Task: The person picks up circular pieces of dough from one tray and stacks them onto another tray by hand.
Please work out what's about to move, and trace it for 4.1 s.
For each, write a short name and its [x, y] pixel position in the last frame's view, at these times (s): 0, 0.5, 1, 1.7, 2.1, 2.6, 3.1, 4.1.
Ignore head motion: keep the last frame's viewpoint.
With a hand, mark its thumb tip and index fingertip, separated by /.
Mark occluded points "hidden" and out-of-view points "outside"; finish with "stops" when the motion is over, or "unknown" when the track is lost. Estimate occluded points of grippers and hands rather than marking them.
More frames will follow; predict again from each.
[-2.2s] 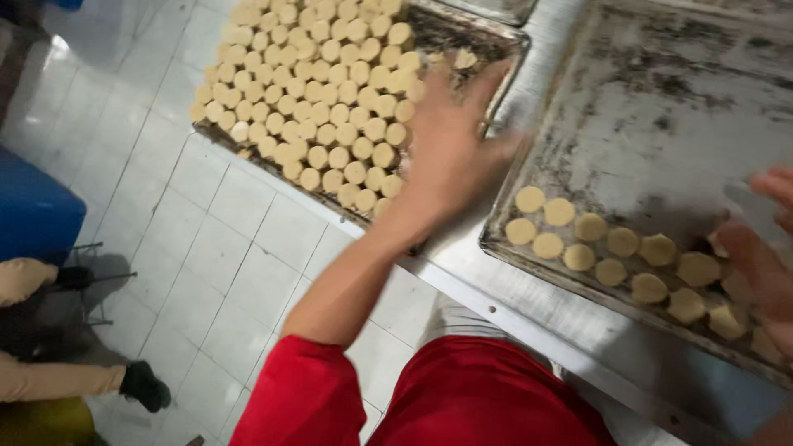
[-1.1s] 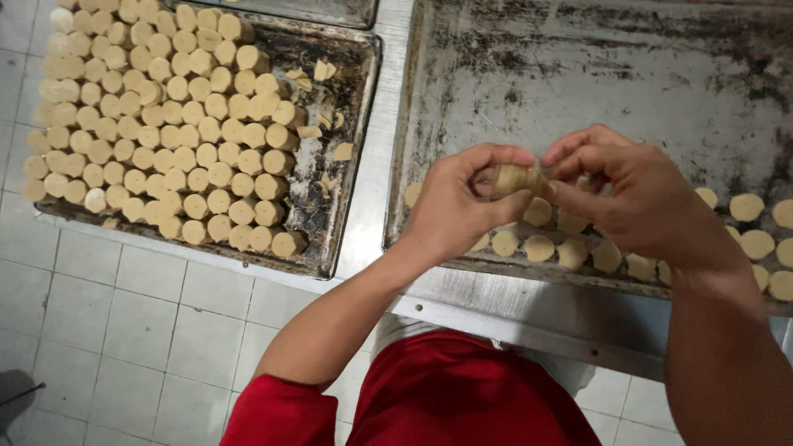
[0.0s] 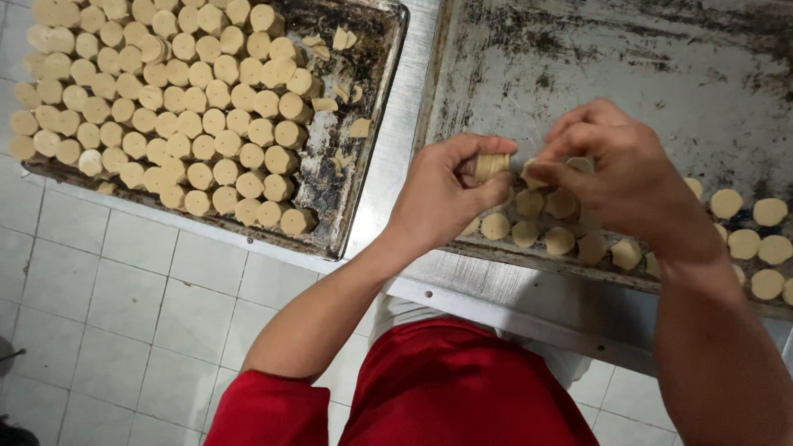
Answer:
stack of dough rounds: [492, 166] [465, 163] [430, 148] [410, 153] [401, 148] [409, 112] [457, 109] [555, 120]
round dough piece: hidden hidden hidden hidden hidden [431, 113] [475, 113] hidden
left hand: [505, 182]/[511, 153] [482, 178]/[488, 140] [436, 170]/[440, 130] [422, 169]/[425, 133] [408, 161]/[412, 132] [417, 125]/[421, 98] [464, 128]/[468, 94] [552, 139]/[563, 107]
right hand: [535, 169]/[549, 165] [551, 165]/[562, 160] [497, 162]/[509, 154] [451, 143]/[459, 136] [428, 147]/[435, 144] [439, 112]/[450, 112] [483, 115]/[492, 116] [579, 144]/[595, 135]

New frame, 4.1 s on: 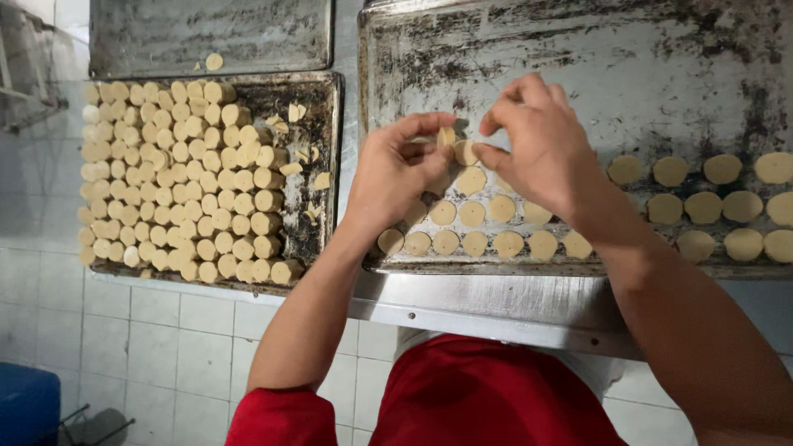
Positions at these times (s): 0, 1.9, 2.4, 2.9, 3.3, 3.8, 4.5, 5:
stack of dough rounds: [285, 271] [285, 271] [299, 258] [555, 129] [651, 125] [689, 129] [701, 119] [696, 81]
left hand: [446, 156]/[451, 125] [596, 133]/[603, 104] [303, 266]/[299, 261] [577, 166]/[585, 116] [697, 153]/[703, 115] [748, 152]/[761, 120] [769, 141]/[774, 110] [761, 102]/[776, 64]
right hand: [480, 152]/[496, 139] [682, 132]/[704, 129] unknown

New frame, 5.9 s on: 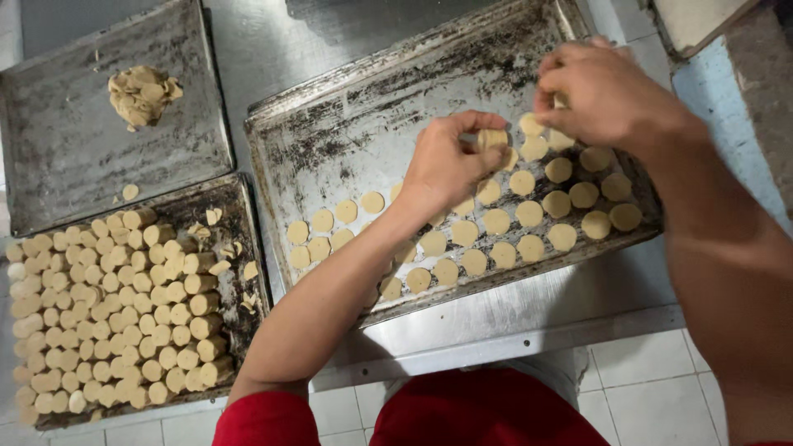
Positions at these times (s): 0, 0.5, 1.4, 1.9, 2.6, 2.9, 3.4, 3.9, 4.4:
stack of dough rounds: [492, 140] [474, 124] [417, 149] [381, 174] [313, 200] [305, 210] [269, 218] [240, 219] hidden
left hand: [503, 153]/[502, 132] [486, 141]/[482, 119] [433, 160]/[432, 135] [406, 180]/[407, 153] [352, 193]/[346, 193] [350, 203]/[342, 204] [319, 211]/[316, 211] [294, 206]/[298, 210] [252, 242]/[244, 229]
right hand: [538, 117]/[549, 112] [496, 134]/[503, 131] [466, 141]/[486, 130] [419, 171]/[438, 161] [393, 179]/[400, 162] [362, 187]/[374, 179] [346, 187]/[364, 179] [330, 187]/[347, 180] [296, 200]/[313, 192]

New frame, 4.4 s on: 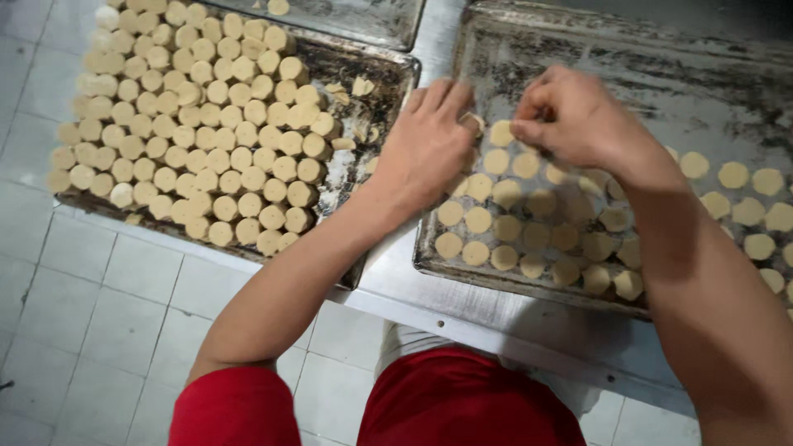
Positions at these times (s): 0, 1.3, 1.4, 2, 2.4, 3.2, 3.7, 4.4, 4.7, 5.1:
stack of dough rounds: hidden [408, 80] [402, 82] [431, 81] [461, 87] [439, 88] [498, 99] [548, 109] [580, 114] [618, 123]
left hand: [465, 148]/[466, 128] [417, 98]/[418, 58] [410, 99]/[410, 62] [445, 100]/[443, 64] [469, 103]/[471, 72] [452, 109]/[458, 65] [507, 120]/[507, 84] [559, 124]/[560, 97] [587, 129]/[587, 103] [626, 139]/[624, 117]
right hand: [517, 130]/[532, 131] [437, 84]/[443, 83] [441, 71]/[452, 72] [473, 100]/[488, 101] [504, 102]/[518, 105] [509, 108]/[518, 99] [522, 108]/[522, 108] [573, 123]/[590, 123] [598, 131]/[605, 126] [634, 139]/[640, 142]

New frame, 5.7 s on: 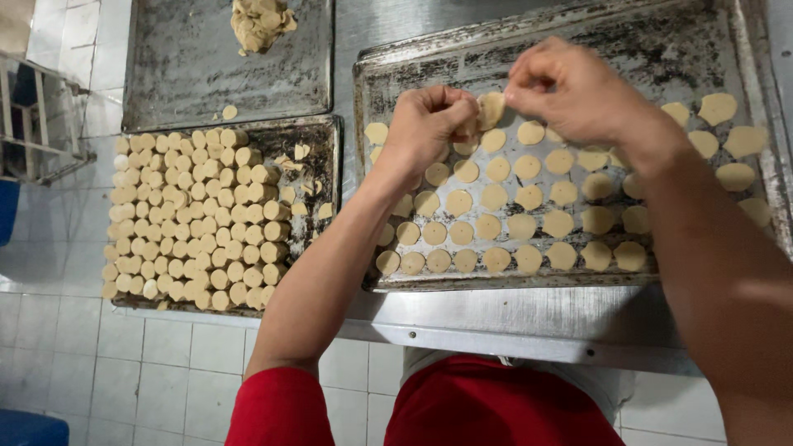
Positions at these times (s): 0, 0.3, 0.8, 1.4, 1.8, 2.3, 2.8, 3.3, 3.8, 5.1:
stack of dough rounds: [475, 111] [463, 104] [462, 105] [468, 99] [513, 95] [562, 85] [579, 82] hidden hidden hidden
large metal baking tray: [551, 146] [551, 146] [551, 146] [551, 146] [551, 146] [551, 146] [551, 146] [551, 146] [551, 146] [520, 150]
round dough piece: [492, 108] [479, 119] [479, 119] [479, 119] hidden hidden hidden hidden hidden hidden
round dough piece: hidden hidden hidden hidden hidden hidden [591, 84] [646, 84] hidden hidden
left hand: [471, 106]/[475, 115] [457, 103]/[463, 109] [468, 118]/[474, 87] [473, 111]/[462, 108] [509, 109]/[503, 108] [554, 93]/[549, 97] [572, 79]/[572, 90] [506, 113]/[506, 113] [414, 136]/[415, 131] [283, 225]/[287, 223]
right hand: [504, 96]/[512, 101] [507, 95]/[507, 99] [494, 84]/[491, 77] [506, 106]/[516, 111] [544, 103]/[564, 94] [583, 90]/[590, 86] [593, 86]/[605, 87] [644, 66]/[675, 63] [624, 74]/[649, 63] [474, 64]/[510, 43]

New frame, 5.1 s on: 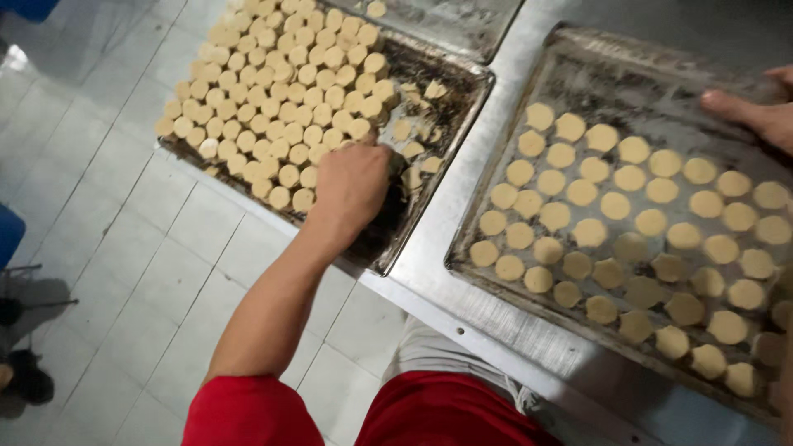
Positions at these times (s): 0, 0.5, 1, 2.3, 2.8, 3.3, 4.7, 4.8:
stack of dough rounds: hidden hidden [365, 124] [448, 85] [496, 87] [518, 97] [629, 138] [637, 139]
large metal baking tray: [663, 217] [656, 229] [658, 237] stops
left hand: [377, 162]/[380, 162] [361, 146]/[359, 142] [364, 141]/[357, 135] [469, 84]/[468, 84] [516, 105]/[528, 69] [534, 117]/[542, 85] [646, 156]/[659, 133] [654, 157]/[665, 136]
right hand: [681, 101]/[728, 99] [666, 114]/[678, 127] [624, 94]/[646, 80] [523, 90]/[527, 94] [562, 118]/[585, 123] [545, 111]/[550, 112] [660, 151]/[661, 157] [670, 153]/[674, 161]

